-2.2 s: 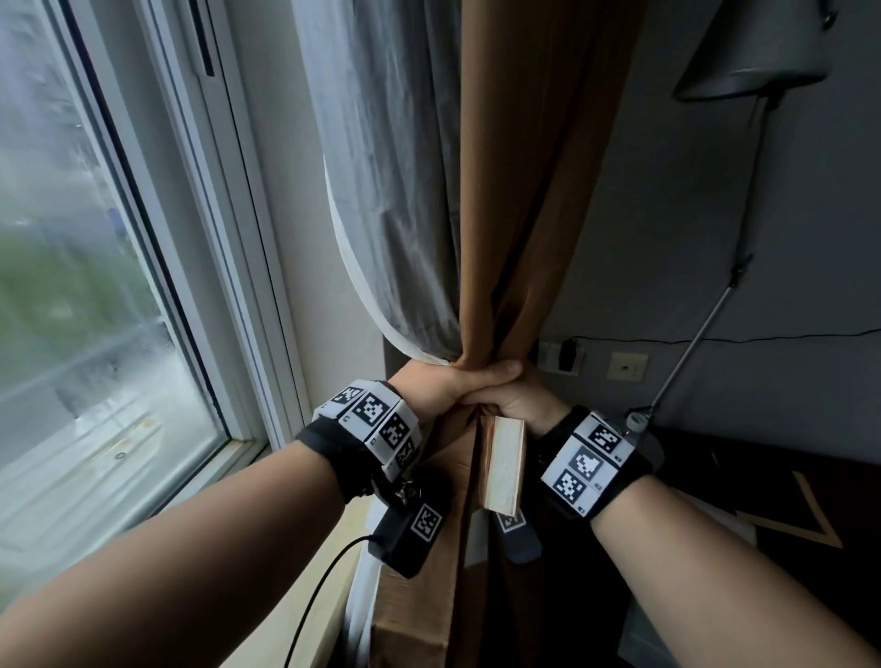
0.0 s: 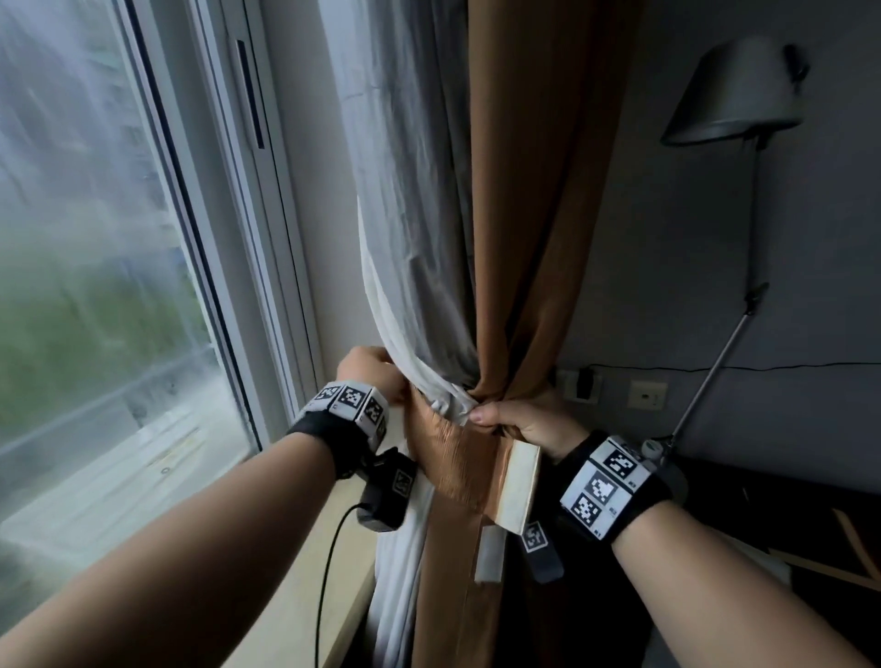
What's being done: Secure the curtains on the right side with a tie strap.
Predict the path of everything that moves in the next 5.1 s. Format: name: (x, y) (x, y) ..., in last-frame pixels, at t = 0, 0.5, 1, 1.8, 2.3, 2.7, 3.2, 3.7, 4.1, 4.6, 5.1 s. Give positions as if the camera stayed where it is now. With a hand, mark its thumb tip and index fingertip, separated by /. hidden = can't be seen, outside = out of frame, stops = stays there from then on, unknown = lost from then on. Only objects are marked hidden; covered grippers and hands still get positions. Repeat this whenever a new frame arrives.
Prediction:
brown and white curtain bundle: (475, 275) (479, 274) (484, 273) (459, 262) (443, 256) (442, 251) (451, 245) (455, 243) (490, 249) stops
brown velcro tie strap: (465, 461) (473, 463) (481, 465) (470, 449) (459, 453) (545, 365) (560, 382) (580, 415) (549, 394) (547, 396) (555, 409)

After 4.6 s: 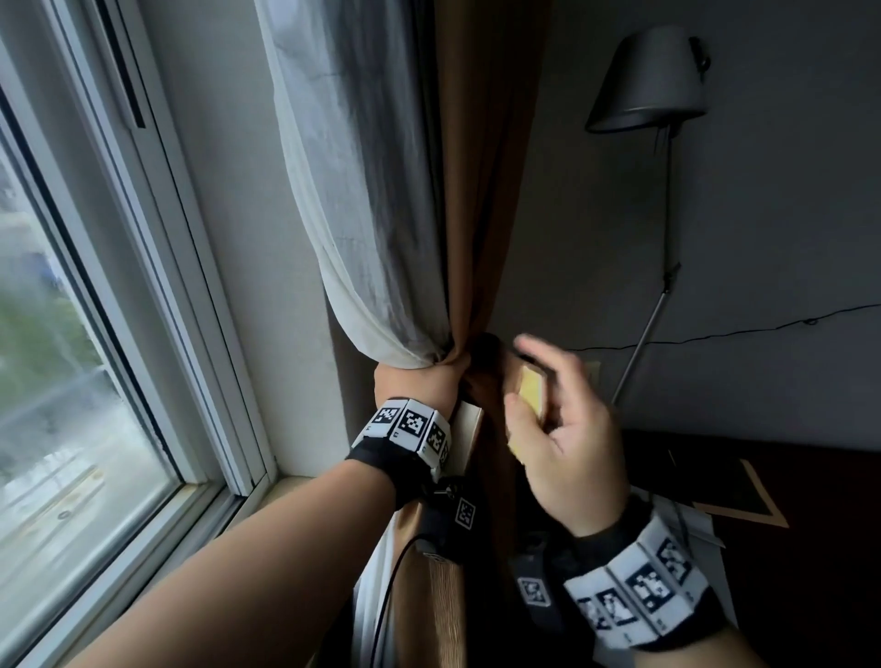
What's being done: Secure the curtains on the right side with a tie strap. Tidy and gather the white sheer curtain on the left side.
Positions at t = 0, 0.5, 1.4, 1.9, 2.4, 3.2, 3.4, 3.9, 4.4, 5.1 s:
brown and white curtain bundle: (427, 241) (431, 240) (439, 245) (434, 248) (438, 246) (426, 255) (430, 260) (422, 266) stops
brown velcro tie strap: (496, 393) (505, 405) (485, 393) (483, 401) (484, 393) (467, 442) (457, 442) (424, 419) (432, 430) (436, 421)
left hand: (472, 352)/(444, 356) (478, 350)/(448, 353) (487, 354)/(463, 356) (484, 354)/(457, 356) (488, 353)/(459, 358) (474, 373)/(452, 343) (458, 388)/(431, 350) (455, 436)/(434, 392) (449, 413)/(439, 395) (396, 464)/(382, 458)
right hand: (512, 395)/(512, 351) (510, 427)/(520, 428) (451, 440)/(478, 458) (450, 437)/(471, 450) (446, 410)/(455, 435) (497, 386)/(533, 334) (484, 417)/(492, 356) (445, 427)/(464, 375) (437, 407)/(468, 355) (472, 475)/(482, 474)

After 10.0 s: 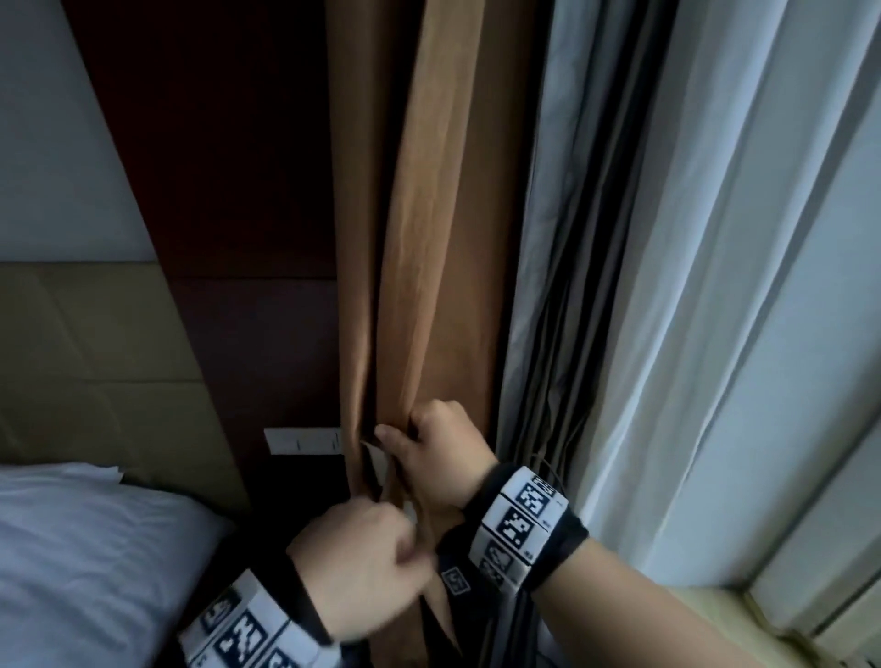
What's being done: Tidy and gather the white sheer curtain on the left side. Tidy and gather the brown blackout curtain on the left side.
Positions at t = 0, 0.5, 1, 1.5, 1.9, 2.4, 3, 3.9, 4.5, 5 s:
white sheer curtain: (674, 289) (674, 289) (623, 280) (568, 280) (567, 289) (529, 281) (523, 279) (465, 258) (454, 233) (515, 244)
brown blackout curtain: (427, 296) (449, 275) (402, 239) stops
brown velcro tie strap: (399, 503) (459, 482) stops
left hand: (436, 554)/(388, 556) (492, 456)/(501, 451) (633, 446)/(589, 419) (500, 371)/(495, 387) (547, 403)/(524, 403) (477, 367)/(478, 382) (502, 376)/(490, 381) (396, 344)/(399, 356) (432, 336)/(432, 347) (500, 383)/(506, 372)
right hand: (377, 422)/(416, 451) (585, 413)/(590, 416) (550, 453)/(535, 456) (589, 422)/(604, 423) (499, 444)/(481, 440) (559, 384)/(596, 382) (455, 415)/(444, 377) (531, 353)/(555, 351) (432, 386)/(418, 374) (461, 380)/(491, 343)

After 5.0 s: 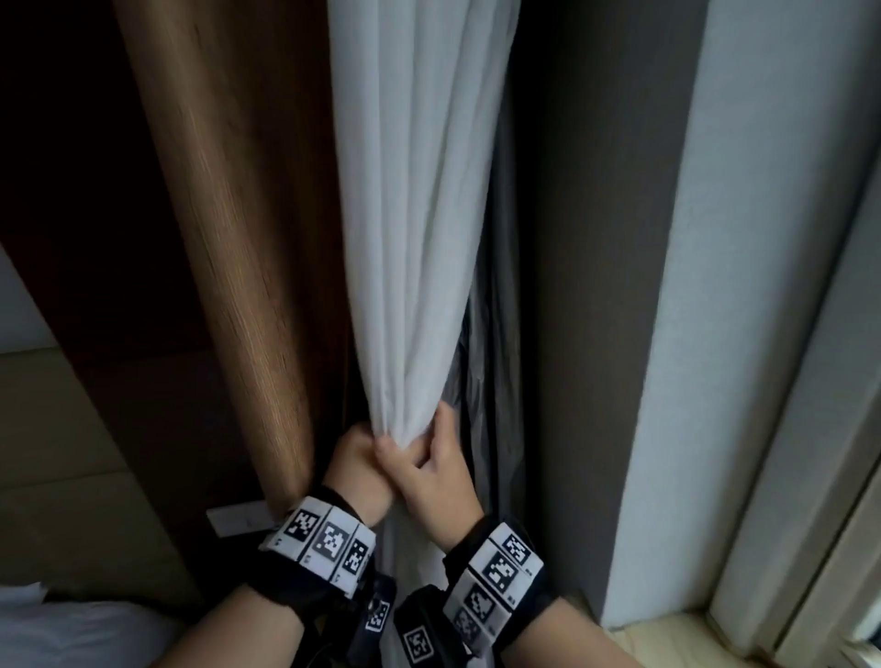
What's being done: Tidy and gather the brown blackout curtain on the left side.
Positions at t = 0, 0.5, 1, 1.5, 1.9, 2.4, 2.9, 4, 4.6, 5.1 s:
white sheer curtain: (410, 296) (491, 293) (466, 281) (491, 297) (478, 298) (490, 294) (515, 280) (521, 271) (521, 276) (508, 271)
brown blackout curtain: (268, 289) (268, 289) (279, 310) (261, 347) (230, 362) (244, 359) (273, 346) (312, 328) (297, 341) (286, 334)
left hand: (423, 438)/(424, 427) (364, 464)/(354, 454) (406, 471)/(411, 436) (379, 490)/(384, 502) (371, 507)/(393, 507) (412, 539)/(428, 535) (301, 497)/(297, 488) (446, 480)/(460, 430) (408, 487)/(402, 490) (420, 488)/(442, 478)
right hand: (372, 446)/(409, 396) (440, 421)/(437, 446) (383, 454)/(402, 433) (407, 483)/(413, 458) (384, 497)/(382, 467) (376, 496)/(386, 453) (392, 475)/(409, 442) (417, 437)/(427, 398) (416, 456)/(412, 443) (405, 463)/(402, 438)

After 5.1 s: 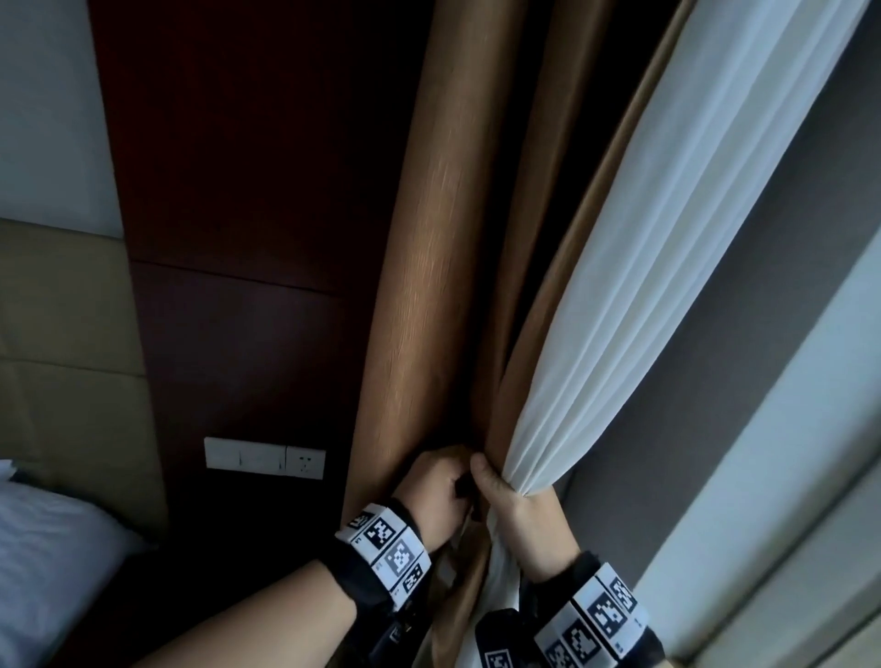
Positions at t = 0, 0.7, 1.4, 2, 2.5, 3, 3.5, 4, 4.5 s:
white sheer curtain: (633, 303) (640, 300) (626, 284) (639, 270) (626, 280) stops
brown blackout curtain: (461, 303) (468, 300) (458, 293) (465, 280) (478, 288) (482, 290) (479, 293) stops
brown velcro tie strap: (465, 558) (465, 558) (466, 523) (449, 514) (444, 519) (454, 523) (463, 526) (473, 530) (444, 488)
left hand: (472, 477)/(495, 473) (428, 465)/(433, 447) (475, 520)/(477, 476) (475, 526)/(463, 472) (444, 423)/(427, 437) (487, 429)/(465, 448) (482, 466)/(499, 459) (484, 524)/(463, 542) (456, 500)/(436, 501)
right hand: (482, 450)/(475, 426) (481, 441)/(488, 446) (449, 444)/(461, 444) (469, 428)/(481, 399) (463, 424)/(479, 384) (494, 413)/(501, 395) (485, 415)/(494, 397) stops

